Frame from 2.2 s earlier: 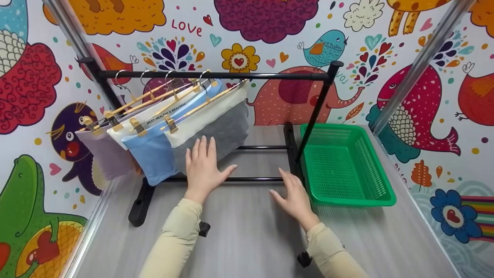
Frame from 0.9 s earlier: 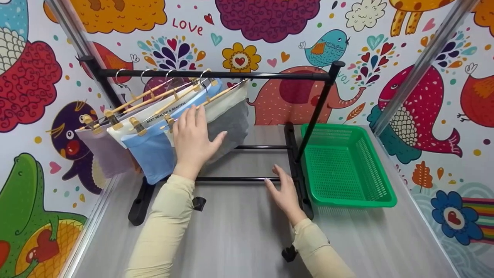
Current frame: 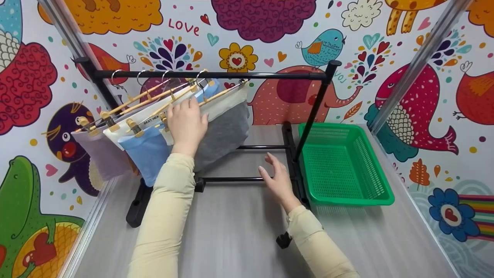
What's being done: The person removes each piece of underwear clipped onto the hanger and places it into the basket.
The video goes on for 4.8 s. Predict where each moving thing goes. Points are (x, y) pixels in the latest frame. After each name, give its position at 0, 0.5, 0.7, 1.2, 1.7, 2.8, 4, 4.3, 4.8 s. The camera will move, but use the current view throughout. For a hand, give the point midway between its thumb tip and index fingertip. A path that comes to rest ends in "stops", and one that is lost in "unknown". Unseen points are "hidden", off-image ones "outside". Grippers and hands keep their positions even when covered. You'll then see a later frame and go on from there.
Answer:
gray underwear with white waistband: (215, 128) (214, 127) (214, 129) (219, 129) (227, 138) (247, 169) (251, 183) stops
wooden clip hanger: (205, 101) (204, 101) (205, 103) (209, 98) (215, 110) (243, 155) (249, 171) stops
left hand: (200, 109) (197, 110) (192, 114) (193, 109) (200, 118) (229, 160) (238, 174) stops
right hand: (264, 164) (261, 154) (263, 152) (270, 143) (280, 136) (291, 149) (292, 168) stops

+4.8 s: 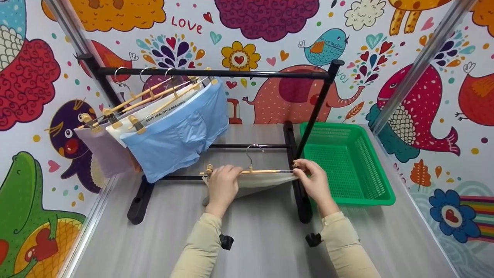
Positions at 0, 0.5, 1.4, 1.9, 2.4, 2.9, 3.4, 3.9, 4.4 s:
gray underwear with white waistband: (252, 183) (253, 182) (254, 187) (253, 196) (252, 197) (253, 197) stops
wooden clip hanger: (251, 171) (253, 171) (255, 171) (256, 172) (256, 173) (257, 174) (259, 176) (260, 177) (263, 179)
left hand: (240, 175) (241, 174) (243, 174) (244, 175) (244, 176) (244, 178) (246, 180) (247, 180) (249, 183)
right hand: (294, 169) (295, 169) (297, 169) (298, 169) (298, 167) (289, 169) (271, 179) (268, 181) (269, 183)

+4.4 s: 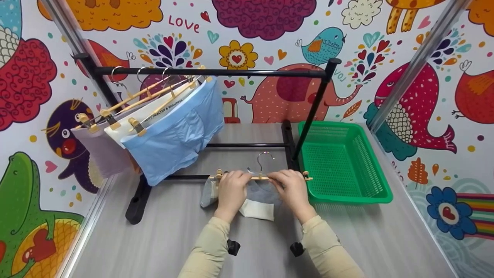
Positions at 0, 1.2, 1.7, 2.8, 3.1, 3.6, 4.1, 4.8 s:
left hand: (248, 182) (234, 169) (230, 170) (228, 173) (228, 171) (227, 169) (228, 170) (234, 171)

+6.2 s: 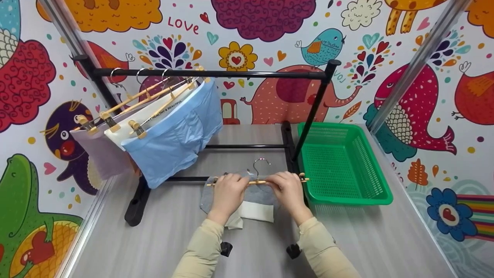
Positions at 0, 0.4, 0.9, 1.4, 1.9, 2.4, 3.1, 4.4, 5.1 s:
gray underwear with white waistband: (250, 200) (250, 200) (250, 200) (250, 200) (250, 200) (250, 200) (242, 199) (243, 202) (268, 192)
wooden clip hanger: (257, 182) (257, 182) (249, 180) (237, 180) (231, 181) (229, 182) (227, 183) (227, 185) (223, 187)
left hand: (248, 186) (247, 186) (238, 186) (227, 187) (220, 189) (218, 190) (218, 192) (218, 194) (214, 195)
right hand: (265, 185) (264, 185) (261, 184) (259, 192) (255, 202) (244, 206) (241, 215) (257, 204) (282, 174)

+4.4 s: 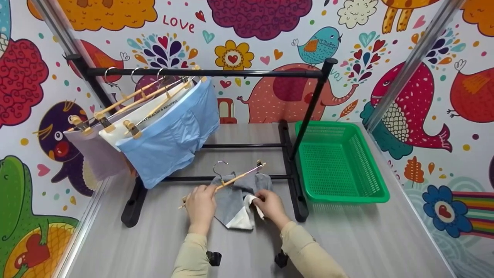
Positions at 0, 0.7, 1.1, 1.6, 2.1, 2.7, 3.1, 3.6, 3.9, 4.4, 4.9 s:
gray underwear with white waistband: (241, 202) (265, 191) (285, 169) (314, 160) (331, 159) (334, 165) (331, 171) (328, 175) stops
wooden clip hanger: (224, 185) (220, 186) (220, 187) (219, 190) (217, 191) (216, 192) (216, 192) (214, 192) (214, 191) (214, 188) (213, 184)
left hand: (215, 194) (211, 195) (212, 197) (212, 199) (210, 200) (209, 201) (209, 202) (207, 201) (207, 201) (207, 197) (206, 193)
right hand: (255, 203) (280, 173) (306, 156) (336, 149) (355, 148) (355, 154) (350, 160) (347, 167) (344, 169) (340, 172) (334, 174)

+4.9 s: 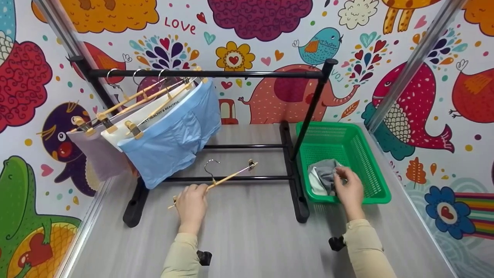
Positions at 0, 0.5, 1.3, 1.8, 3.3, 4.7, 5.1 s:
wooden clip hanger: (214, 185) (214, 178) (219, 152) (226, 134) (246, 99) (248, 103) (248, 103)
left hand: (206, 193) (206, 186) (209, 159) (216, 141) (235, 107) (225, 102) (196, 101)
right hand: (335, 175) (322, 178) (301, 187) (291, 193) (275, 198) (274, 191) (274, 188)

